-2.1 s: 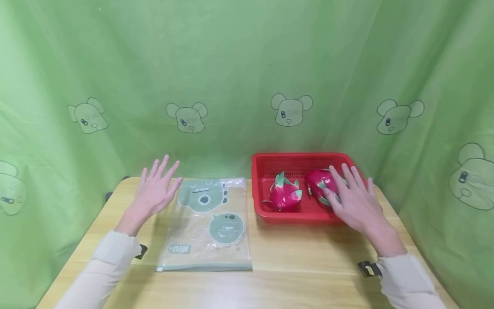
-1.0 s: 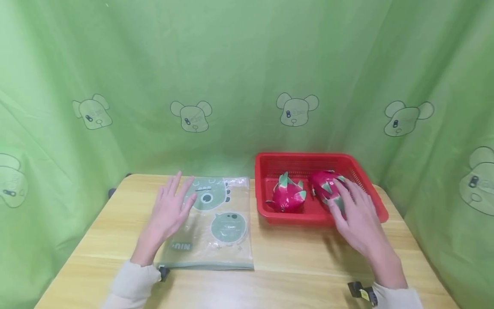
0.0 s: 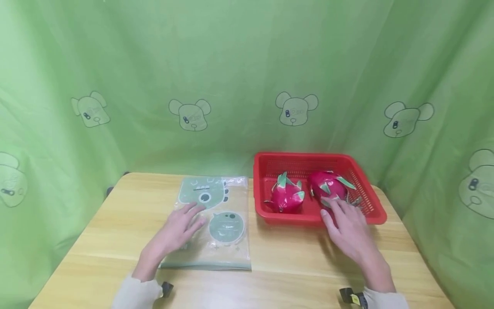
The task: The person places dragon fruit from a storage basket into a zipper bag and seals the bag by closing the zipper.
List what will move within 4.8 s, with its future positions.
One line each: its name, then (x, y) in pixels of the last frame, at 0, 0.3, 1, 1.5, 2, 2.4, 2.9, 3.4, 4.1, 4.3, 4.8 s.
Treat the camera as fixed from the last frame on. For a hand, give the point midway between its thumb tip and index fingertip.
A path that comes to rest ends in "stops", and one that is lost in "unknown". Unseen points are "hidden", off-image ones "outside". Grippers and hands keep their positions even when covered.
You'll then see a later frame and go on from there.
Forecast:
clear zipper bag with green cartoon print: (209, 222) (209, 222) (209, 222) (208, 222) (209, 218) (210, 215) (212, 215) (206, 211) (183, 198) (171, 192) (141, 194)
left hand: (218, 212) (222, 222) (226, 247) (220, 250) (222, 242) (231, 231) (227, 222) (209, 202) (179, 188) (160, 187) (128, 189)
right hand: (332, 204) (329, 209) (326, 213) stops

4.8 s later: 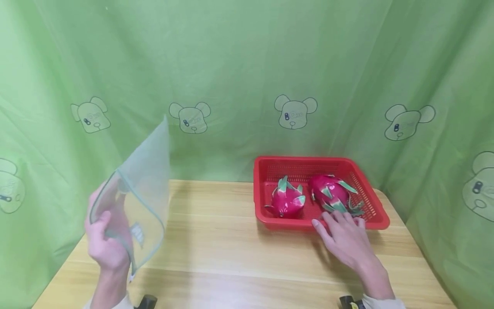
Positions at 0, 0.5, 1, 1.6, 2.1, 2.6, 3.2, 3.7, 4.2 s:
clear zipper bag with green cartoon print: (139, 197) (138, 204) (167, 195) (173, 207) (172, 211) stops
left hand: (125, 192) (127, 194) (160, 180) (183, 177) (186, 182) (189, 183) (192, 183) stops
right hand: (328, 217) (328, 216) (328, 217) (328, 217) (327, 218) (334, 212) (315, 193) (303, 181) (298, 183)

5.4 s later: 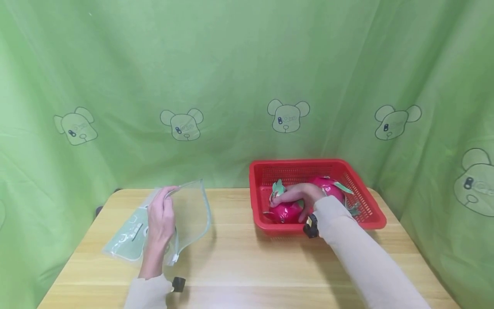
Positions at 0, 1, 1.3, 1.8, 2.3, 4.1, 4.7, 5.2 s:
pink dragon fruit with green leaves: (286, 207) (295, 194) (297, 190) (309, 183) (319, 181) (328, 182) (336, 179) (333, 175)
right hand: (289, 202) (301, 184) (307, 179) (324, 171) (338, 171) (355, 174) (361, 174) (357, 171)

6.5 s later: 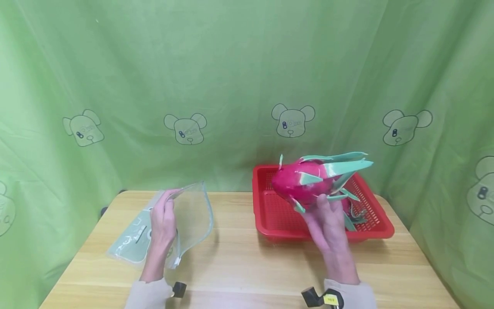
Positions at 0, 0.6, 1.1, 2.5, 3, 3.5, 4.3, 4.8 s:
pink dragon fruit with green leaves: (303, 182) (291, 184) (278, 186) (248, 196) (234, 203) (225, 209) (223, 214) (221, 217)
left hand: (189, 193) (189, 193) (189, 193) (188, 192) (188, 191) (190, 191) (198, 193) (203, 194)
right hand: (332, 178) (314, 184) (303, 187) (273, 197) (260, 203) (250, 210) (242, 215) (238, 219)

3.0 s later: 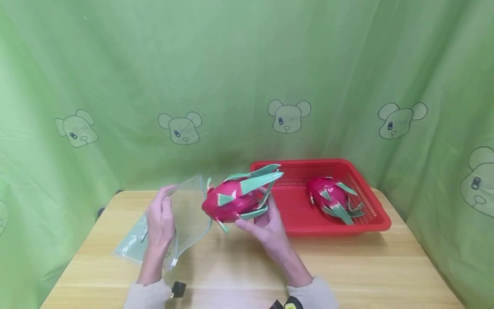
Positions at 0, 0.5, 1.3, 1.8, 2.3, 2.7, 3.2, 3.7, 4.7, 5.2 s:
clear zipper bag with green cartoon print: (170, 224) (170, 224) (172, 227) (174, 230) (176, 230) (177, 231) (177, 232) (184, 232) stops
pink dragon fruit with green leaves: (232, 201) (223, 207) (220, 212) (219, 215) (219, 216) (218, 218) (213, 221) (217, 225) (219, 234) (221, 233)
left hand: (185, 190) (187, 189) (195, 191) (200, 193) (203, 194) (204, 194) (203, 194) (206, 195) (208, 198) (214, 201)
right hand: (257, 200) (248, 207) (240, 212) (236, 216) (237, 218) (235, 220) (242, 214) (239, 216) (235, 231) (242, 234)

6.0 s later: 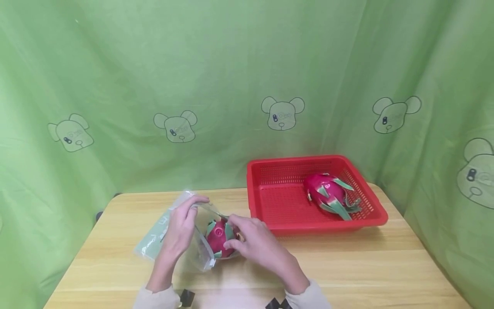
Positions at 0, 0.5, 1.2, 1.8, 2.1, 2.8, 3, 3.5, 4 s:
pink dragon fruit with green leaves: (219, 238) (221, 237) (210, 235) (209, 239) (207, 241) (205, 242) (205, 242) (205, 241) (201, 239)
left hand: (216, 202) (218, 203) (215, 201) (218, 201) (217, 200) (214, 196) (214, 195) (212, 194) (205, 192)
right hand: (237, 237) (237, 239) (238, 224) (234, 223) (231, 224) (225, 221) (225, 219) (229, 213) (230, 218)

